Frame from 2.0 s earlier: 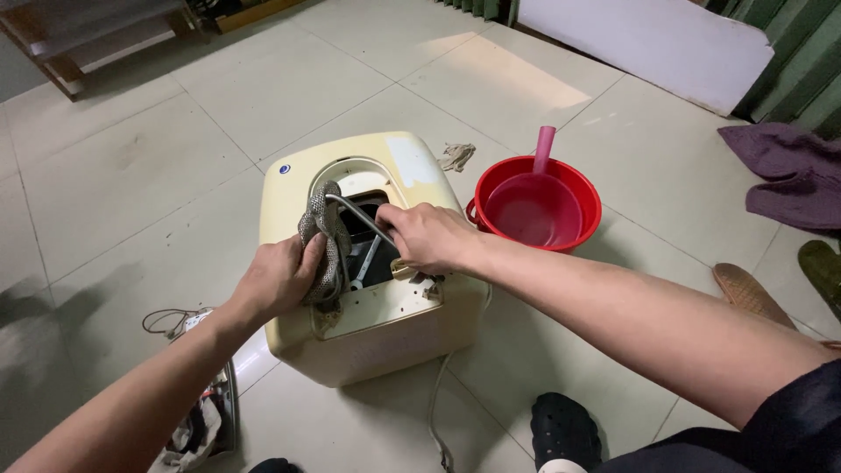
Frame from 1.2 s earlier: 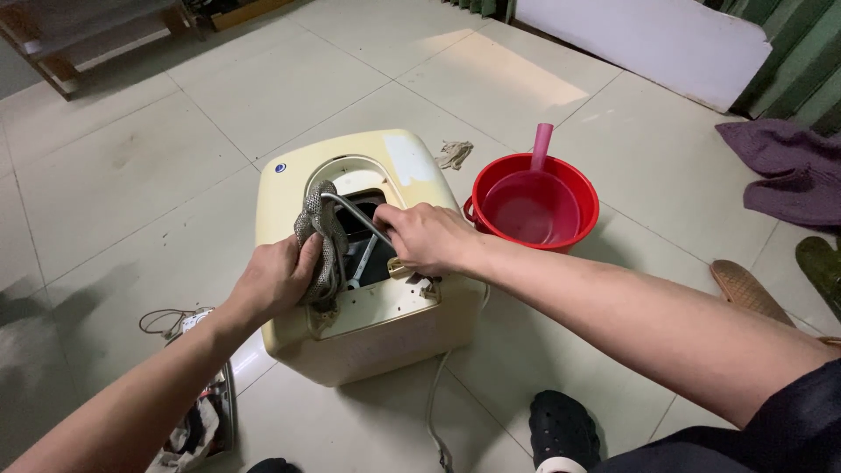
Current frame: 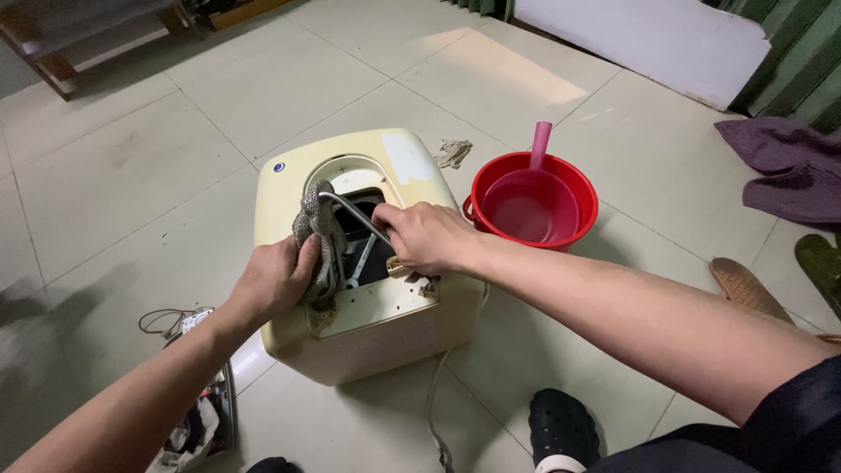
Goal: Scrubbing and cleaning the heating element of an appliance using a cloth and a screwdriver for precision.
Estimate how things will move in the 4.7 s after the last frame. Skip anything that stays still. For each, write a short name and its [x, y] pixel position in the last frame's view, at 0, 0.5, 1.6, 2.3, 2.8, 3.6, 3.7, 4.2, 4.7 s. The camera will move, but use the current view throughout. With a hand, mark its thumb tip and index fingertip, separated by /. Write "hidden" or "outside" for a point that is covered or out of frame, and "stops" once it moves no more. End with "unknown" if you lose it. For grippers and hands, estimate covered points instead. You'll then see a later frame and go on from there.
right hand: [395, 231]/[381, 226] [397, 231]/[379, 223] [398, 236]/[382, 225] [398, 233]/[381, 225] [382, 249]/[381, 226] [385, 257]/[382, 227] stops

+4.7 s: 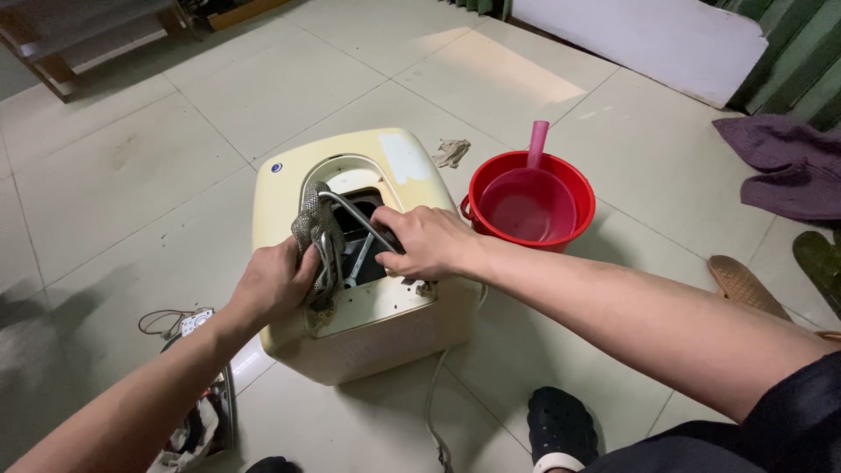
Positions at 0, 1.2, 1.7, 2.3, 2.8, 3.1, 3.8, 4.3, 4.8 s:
left hand: [315, 248]/[301, 267] [317, 250]/[300, 269] [317, 248]/[299, 268] [316, 248]/[301, 270] [324, 247]/[305, 268] [305, 213]/[298, 240] [313, 233]/[301, 257] [312, 272]/[294, 278] [314, 208]/[300, 225]
right hand: [382, 259]/[379, 228] [387, 251]/[381, 228] [376, 250]/[378, 228] [377, 243]/[375, 223] [387, 233]/[385, 232] [378, 240]/[380, 233] stops

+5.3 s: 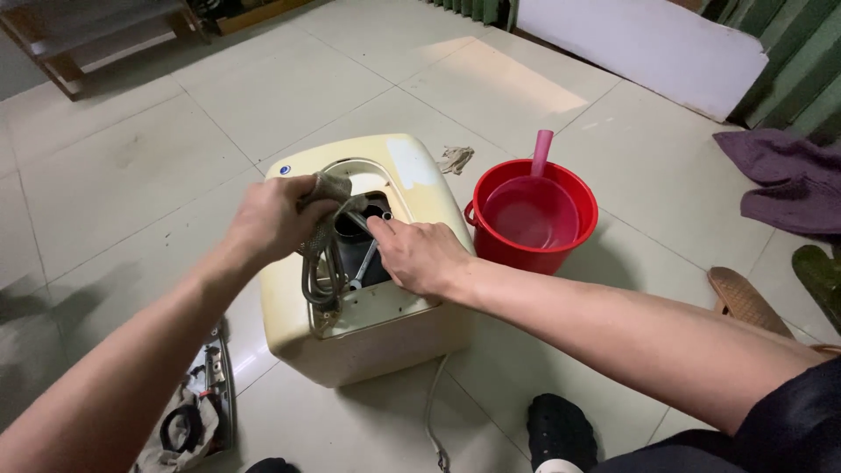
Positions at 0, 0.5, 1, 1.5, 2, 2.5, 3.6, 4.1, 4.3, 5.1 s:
gray mesh scrubbing cloth: [325, 196] [321, 252] [320, 213] [356, 191] [369, 202] [372, 201] stops
metal heating element: [357, 222] [358, 219] [358, 223] [351, 237] [351, 242] [351, 244] [357, 244] stops
left hand: [336, 204]/[325, 208] [323, 287]/[295, 296] [332, 201]/[314, 228] [344, 211]/[360, 209] [346, 221]/[358, 217] [354, 223]/[363, 219] [359, 230]/[359, 221] stops
right hand: [388, 246]/[374, 225] [390, 245]/[379, 224] [389, 247]/[379, 226] [398, 254]/[386, 230] [401, 261]/[391, 232] [398, 261]/[381, 226] [399, 263]/[381, 225] stops

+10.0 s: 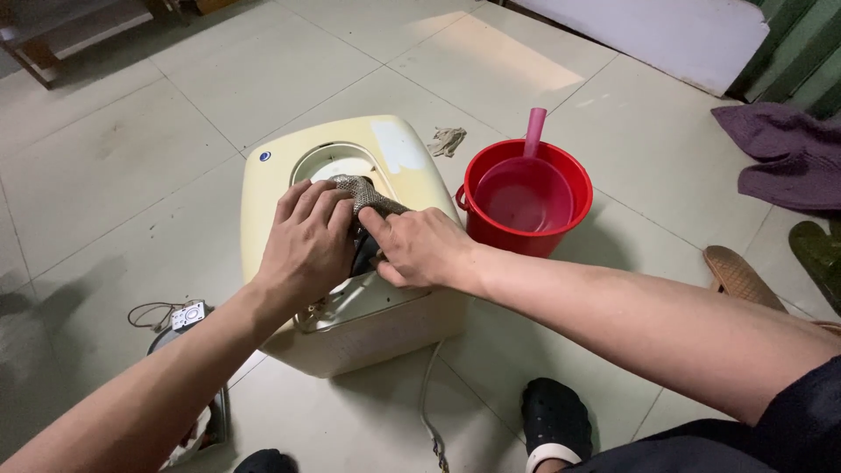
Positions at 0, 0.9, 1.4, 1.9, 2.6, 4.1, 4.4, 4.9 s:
right hand: [383, 265]/[370, 222] [381, 268]/[373, 226] [380, 270]/[374, 229] [379, 270]/[374, 228] [377, 268]/[372, 227] [382, 262]/[373, 213] [389, 266]/[374, 211] [405, 262]/[393, 248]

